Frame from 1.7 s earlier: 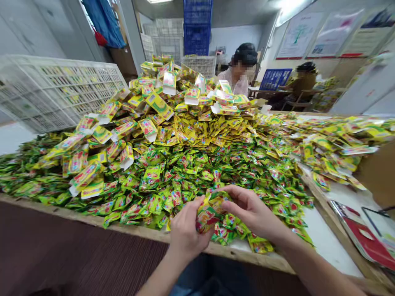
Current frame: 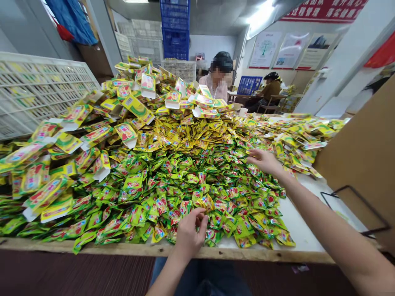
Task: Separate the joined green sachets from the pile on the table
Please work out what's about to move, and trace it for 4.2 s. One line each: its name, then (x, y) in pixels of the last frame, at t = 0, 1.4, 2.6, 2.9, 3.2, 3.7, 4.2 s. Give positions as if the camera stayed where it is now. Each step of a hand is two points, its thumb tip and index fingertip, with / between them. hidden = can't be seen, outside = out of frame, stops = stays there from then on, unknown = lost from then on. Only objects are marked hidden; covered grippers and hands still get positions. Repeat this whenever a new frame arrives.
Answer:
small yellow-green carton: (127, 135) (127, 135) (128, 135) (131, 119) (203, 177) (214, 188) (208, 193)
bunch of green and yellow sachets: hidden (207, 172) (216, 183) (217, 182) (238, 169) (224, 178) hidden
left hand: (205, 217)/(205, 211) (198, 173)/(193, 169) (130, 133)/(137, 130) (143, 126)/(131, 117) (203, 186)/(197, 173) (217, 197)/(209, 183) (218, 201)/(209, 187)
right hand: (251, 150)/(254, 149) (217, 178)/(218, 167) (218, 180)/(217, 184) (217, 181)/(217, 183) (237, 171)/(235, 169) (217, 183)/(219, 174) (216, 181)/(215, 181)

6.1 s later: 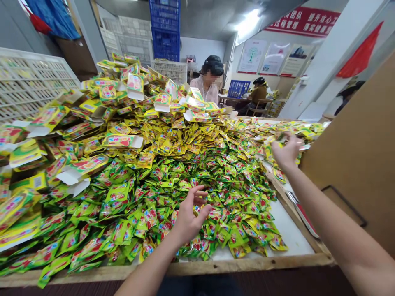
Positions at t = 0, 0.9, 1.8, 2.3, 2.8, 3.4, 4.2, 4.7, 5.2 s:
small yellow-green carton: (121, 141) (121, 141) (121, 141) (121, 141) (128, 142) (200, 187) (198, 193) (200, 198) (202, 197)
bunch of green and yellow sachets: hidden (227, 168) (217, 186) (198, 196) (202, 191) (216, 184) hidden hidden hidden
left hand: (208, 205)/(204, 188) (154, 176)/(158, 165) (152, 156)/(150, 150) (197, 190)/(193, 190) (133, 144)/(132, 136) (197, 196)/(194, 183) (203, 202)/(195, 189) (202, 205)/(198, 190) (195, 194)/(194, 189)
right hand: (270, 141)/(275, 133) (225, 171)/(227, 165) (215, 184)/(217, 184) (202, 191)/(195, 190) (203, 188)/(201, 185) (214, 187)/(213, 181) (208, 191)/(205, 188) (198, 201)/(199, 207) (206, 199)/(199, 203)

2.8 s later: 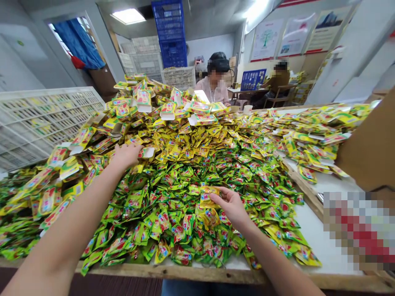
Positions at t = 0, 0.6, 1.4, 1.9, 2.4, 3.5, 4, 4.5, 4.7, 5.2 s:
small yellow-green carton: (139, 152) (207, 192) (204, 199) (208, 204) (206, 203) (225, 217) hidden hidden hidden hidden
bunch of green and yellow sachets: (209, 197) (223, 189) hidden hidden hidden hidden hidden hidden hidden hidden
bunch of green and yellow sachets: hidden hidden hidden hidden hidden hidden hidden (258, 160) (256, 156) (197, 193)
left hand: (144, 153)/(144, 146) (206, 201)/(202, 187) (212, 207)/(203, 193) (212, 210)/(207, 195) (202, 200)/(202, 194) (216, 216)/(213, 198) (219, 216)/(223, 210) (165, 182)/(164, 172) (167, 180)/(167, 175) (194, 193)/(189, 196)
right hand: (209, 193)/(209, 190) (221, 192)/(219, 186) (215, 196)/(211, 193) (206, 207)/(208, 213) (211, 206)/(207, 209) (235, 208)/(235, 194) unknown

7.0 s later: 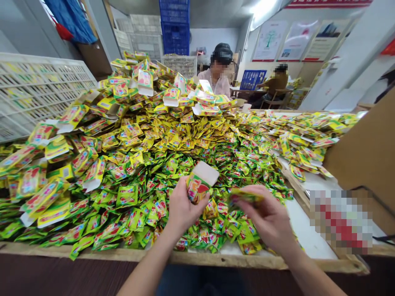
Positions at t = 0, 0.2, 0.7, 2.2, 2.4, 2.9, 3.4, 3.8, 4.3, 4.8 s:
small yellow-green carton: (199, 185) (213, 195) (214, 197) (206, 193) (210, 195) (304, 122) hidden hidden hidden hidden
bunch of green and yellow sachets: (245, 197) (242, 192) (232, 183) hidden hidden hidden hidden hidden hidden hidden
bunch of green and yellow sachets: hidden hidden hidden hidden hidden hidden hidden (271, 148) (226, 175) (206, 195)
left hand: (210, 195)/(199, 183) (215, 204)/(205, 189) (216, 205)/(210, 189) (208, 195)/(200, 188) (212, 197)/(202, 190) (214, 200)/(206, 183) (213, 199)/(214, 196) (180, 169)/(171, 162) (185, 168)/(188, 162) (202, 196)/(205, 196)
right hand: (236, 203)/(232, 196) (240, 193)/(239, 183) (225, 189)/(224, 184) (212, 194)/(212, 200) (218, 195)/(219, 194) (304, 131)/(322, 123) (252, 149)/(254, 148) (263, 151)/(264, 148) (223, 176)/(222, 171) (200, 200)/(200, 198)

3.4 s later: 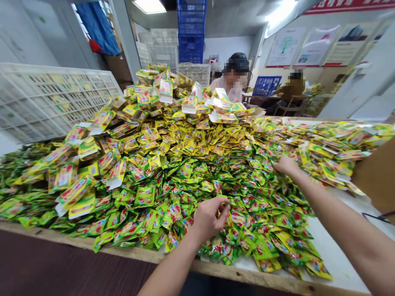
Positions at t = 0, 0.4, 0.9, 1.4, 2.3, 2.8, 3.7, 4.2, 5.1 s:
small yellow-green carton: (117, 173) (117, 173) (117, 173) (117, 173) (211, 186) (228, 175) (227, 193) (229, 192) (225, 188)
bunch of green and yellow sachets: hidden (291, 159) (244, 184) (223, 203) (243, 191) (237, 198) (259, 178) (242, 182) hidden
left hand: (229, 208)/(230, 205) (195, 174)/(186, 166) (203, 174)/(205, 169) (218, 203)/(221, 204) (192, 193)/(208, 182) (232, 182)/(229, 174) (229, 204)/(223, 182) (227, 204)/(226, 186) (224, 188)/(218, 181)
right hand: (268, 159)/(271, 157) (281, 161)/(283, 158) (242, 185)/(240, 179) (218, 208)/(216, 205) (248, 194)/(238, 189) (232, 200)/(230, 193) (252, 183)/(256, 174) (241, 186)/(242, 184) (230, 190)/(227, 188)

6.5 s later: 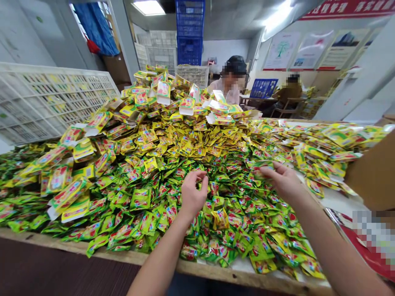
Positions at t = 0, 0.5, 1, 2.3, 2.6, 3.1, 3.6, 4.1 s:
small yellow-green carton: (69, 195) (69, 195) (69, 195) (91, 185) (207, 197) (221, 180) (217, 192) (218, 191)
bunch of green and yellow sachets: (262, 168) (246, 186) (230, 189) (227, 198) (237, 205) (224, 202) (247, 185) (232, 191)
left hand: (205, 177)/(206, 173) (191, 155)/(196, 153) (229, 189)/(223, 184) (100, 185)/(97, 176) (201, 192)/(211, 193) (215, 184)/(216, 180) (223, 204)/(212, 185) (214, 198)/(211, 184)
right hand: (259, 168)/(261, 169) (243, 182)/(243, 179) (242, 183)/(237, 181) (226, 195)/(222, 194) (238, 203)/(226, 196) (223, 200)/(221, 193) (247, 183)/(246, 177) (235, 194)/(231, 188)

